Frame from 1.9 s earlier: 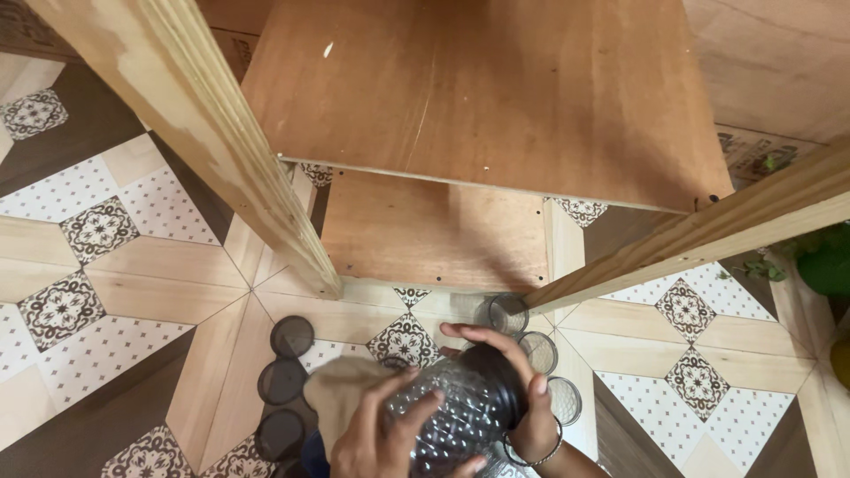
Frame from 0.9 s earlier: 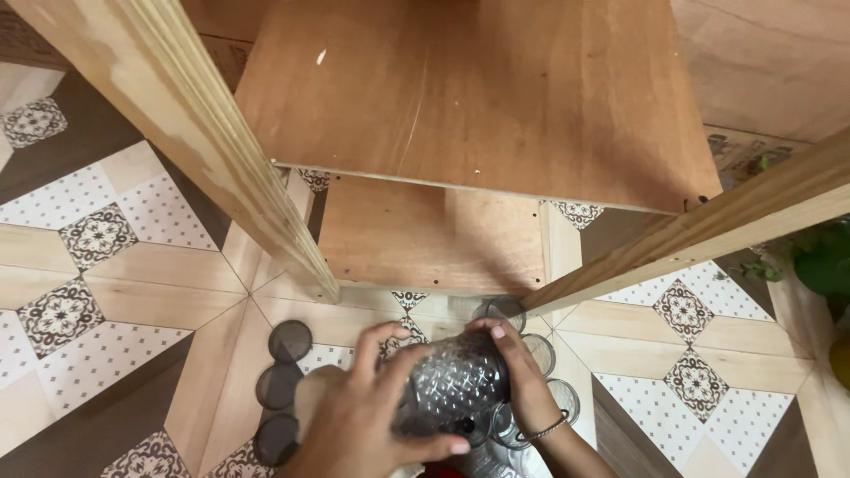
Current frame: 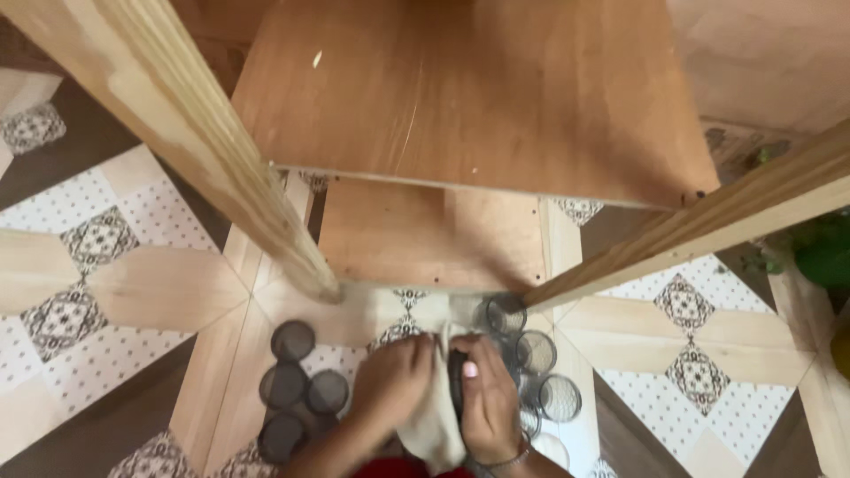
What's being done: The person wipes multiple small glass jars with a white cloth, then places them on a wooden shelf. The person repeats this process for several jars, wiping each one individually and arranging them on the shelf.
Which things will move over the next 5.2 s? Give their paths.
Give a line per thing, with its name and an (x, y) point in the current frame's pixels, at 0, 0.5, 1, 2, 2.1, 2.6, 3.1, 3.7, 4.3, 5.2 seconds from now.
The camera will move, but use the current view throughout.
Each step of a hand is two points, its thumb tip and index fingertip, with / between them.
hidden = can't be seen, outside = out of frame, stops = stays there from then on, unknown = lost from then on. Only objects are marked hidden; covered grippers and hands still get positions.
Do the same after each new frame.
white cloth: (433, 418) (459, 345) (442, 367) (440, 422) (432, 351) (380, 385) (366, 424) (324, 384) (430, 377) (403, 128)
textured jar with dark lid: (452, 385) (451, 373) (447, 376) (449, 376) (447, 369) (418, 393) (412, 365) (444, 349) (466, 376) outside
left hand: (438, 332)/(435, 335) (469, 402)/(455, 353) (465, 436)/(466, 386) (444, 342)/(436, 320) (465, 395)/(459, 357) (413, 327)/(427, 332) (377, 363)/(401, 347) (344, 354)/(354, 323) (413, 283)/(415, 286) (417, 58)/(432, 60)
right hand: (475, 362)/(461, 349) (503, 330)/(481, 320) (497, 327)/(468, 326) (479, 340)/(458, 333) (495, 322)/(464, 332) (460, 385)/(440, 356) (403, 404)/(432, 363) (435, 390)/(484, 309) (451, 398)/(469, 319) (516, 40)/(633, 3)

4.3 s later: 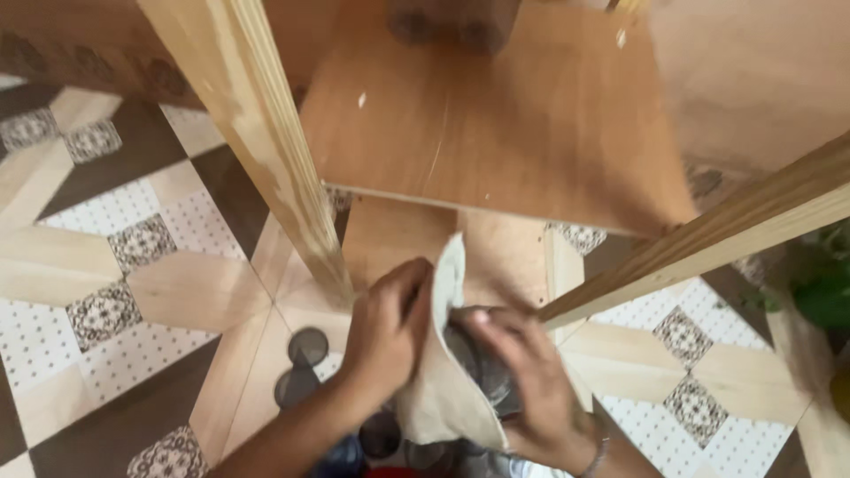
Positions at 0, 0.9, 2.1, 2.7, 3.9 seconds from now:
white cloth: (441, 372) (427, 147) (432, 148) (425, 123) (417, 126)
textured jar with dark lid: (475, 365) (587, 28) outside outside outside
left hand: (429, 286)/(431, 289) (442, 88)/(455, 90) (463, 98)/(466, 118) (479, 107)/(473, 91) (485, 122)/(493, 88)
right hand: (460, 391)/(480, 318) (530, 72)/(637, 44) (520, 86)/(538, 59) (594, 80)/(579, 73) (656, 99)/(634, 113)

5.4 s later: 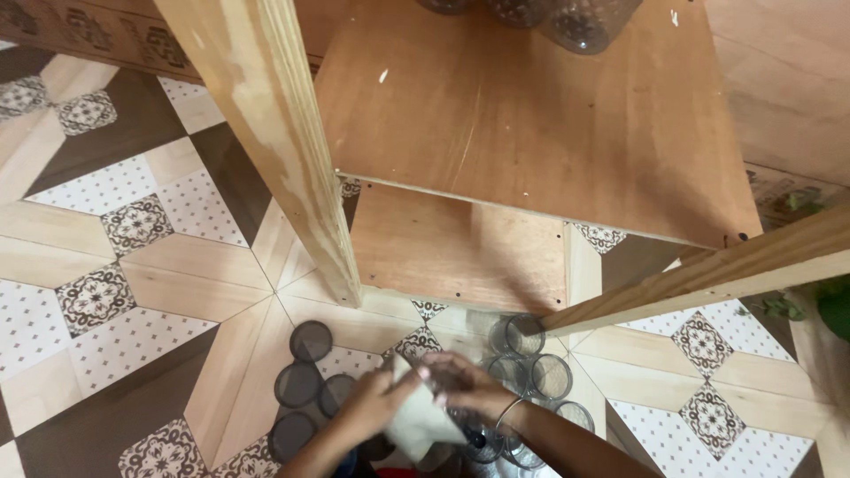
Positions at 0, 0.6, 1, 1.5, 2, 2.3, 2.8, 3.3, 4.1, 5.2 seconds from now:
white cloth: (418, 416) (435, 365) (429, 362) (453, 395) (471, 453) (445, 420) (462, 384) (477, 364) (449, 396) (459, 395)
textured jar without lid: (449, 382) (479, 376) (483, 372) (457, 398) (466, 453) (442, 426) (460, 393) (478, 369) (462, 383) (459, 404)
left hand: (417, 376)/(411, 385) (433, 392)/(416, 348) (429, 392)/(429, 380) (471, 369)/(479, 371) (467, 444)/(474, 410) (438, 432)/(442, 399) (481, 405)/(483, 364) (469, 448)/(478, 386) (473, 437)/(458, 386) (476, 390)/(485, 374)
right hand: (437, 403)/(427, 359) (497, 349)/(471, 343) (496, 333)/(475, 334) (457, 345)/(450, 354) (435, 357)/(437, 373) (468, 454)/(442, 360) (482, 380)/(454, 334) (502, 347)/(474, 315) (486, 339)/(461, 345) (472, 362)/(456, 346)

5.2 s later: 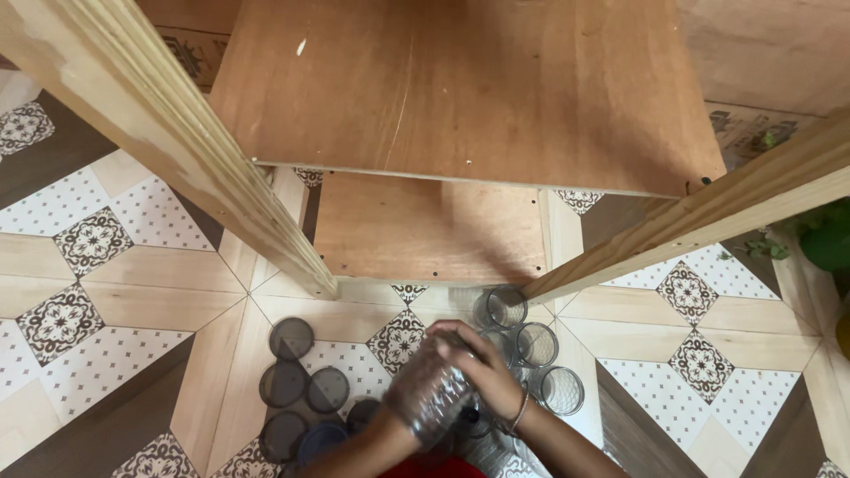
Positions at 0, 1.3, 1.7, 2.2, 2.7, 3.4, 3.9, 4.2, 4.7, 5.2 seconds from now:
white cloth: (436, 378) (438, 376) (450, 374) (434, 401) (422, 396) (430, 379) (436, 413) (412, 385) (431, 404) (437, 393)
textured jar without lid: (433, 389) (437, 385) (452, 376) (453, 374) (447, 361) (462, 354) (455, 373) (448, 370) (454, 376) (432, 402)
left hand: (452, 372)/(461, 354) (445, 386)/(445, 353) (440, 426)/(453, 381) (445, 439)/(436, 378) (439, 416)/(446, 402) (447, 408)/(448, 378) (438, 426)/(448, 393) (427, 418)/(431, 382) (412, 425)/(417, 392) (448, 406)/(458, 390)
right hand: (442, 345)/(429, 330) (468, 320)/(437, 340) (475, 318)/(450, 332) (497, 320)/(454, 329) (492, 313)/(464, 327) (510, 325)/(474, 319) (497, 309)/(456, 332) (491, 335)/(466, 328) (484, 328)/(460, 344) (450, 343)/(436, 357)

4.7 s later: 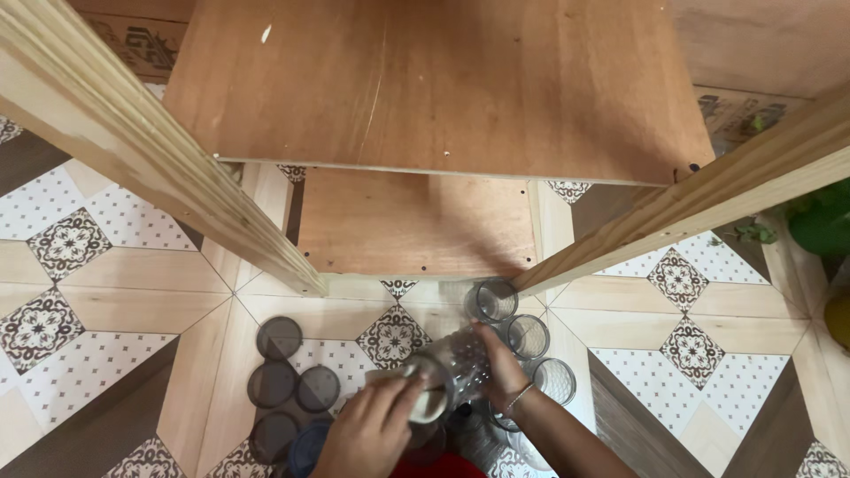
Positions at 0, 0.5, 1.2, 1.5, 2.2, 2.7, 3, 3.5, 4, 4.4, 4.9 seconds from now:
white cloth: (425, 401) (432, 389) (433, 394) (438, 387) (426, 391) (435, 386) (435, 387) (430, 408) (430, 384) (430, 390) (435, 412)
textured jar without lid: (449, 372) (427, 399) (431, 403) (431, 395) (440, 374) (441, 377) (440, 377) (448, 358) (435, 375) (436, 385) (444, 382)
left hand: (406, 423)/(411, 389) (444, 402)/(453, 386) (447, 398)/(451, 371) (433, 409)/(436, 372) (436, 420)/(437, 382) (450, 437)/(441, 385) (456, 445)/(442, 379) (438, 420)/(445, 389) (440, 419)/(454, 374) (450, 419)/(462, 386) (445, 440)/(445, 418)
right hand: (478, 323)/(455, 339) (443, 338)/(431, 353) (442, 341)/(435, 348) (453, 337)/(430, 340) (474, 325)/(443, 331) (470, 318)/(450, 323) (471, 324)/(445, 325) (487, 315)/(450, 316) (454, 319)/(440, 336) (454, 330)/(440, 336) (467, 327)/(444, 340)

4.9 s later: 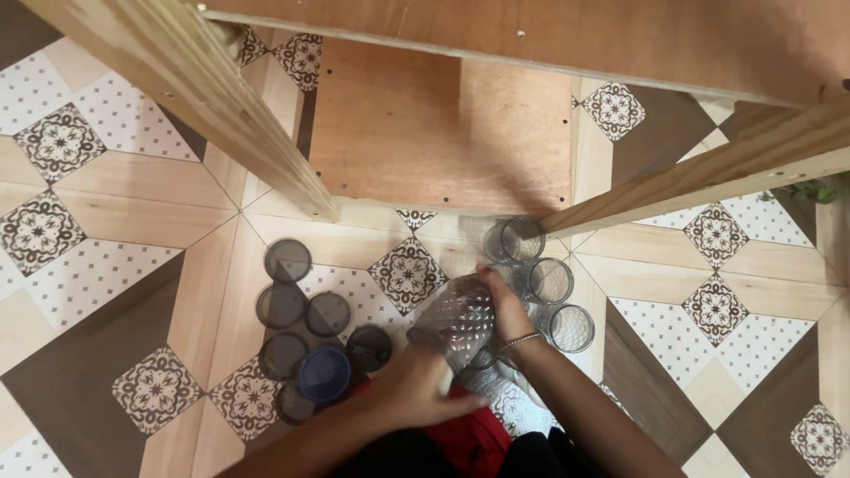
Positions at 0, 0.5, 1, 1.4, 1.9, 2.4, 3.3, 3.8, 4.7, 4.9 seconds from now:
white cloth: (445, 352) (405, 329) (384, 260) (423, 271) (397, 295) (496, 320) outside outside outside outside
textured jar without lid: (456, 323) (439, 312) (428, 305) (446, 296) (444, 301) (525, 285) hidden outside outside outside
left hand: (454, 380)/(454, 359) (433, 343)/(421, 319) (379, 270)/(378, 234) (410, 250)/(419, 214) (419, 256)/(422, 220) (465, 259)/(432, 133) unknown
right hand: (483, 268)/(456, 280) (473, 272)/(450, 271) (465, 263)/(428, 252) (469, 269)/(464, 239) (473, 285)/(478, 243) (583, 249)/(526, 174) unknown

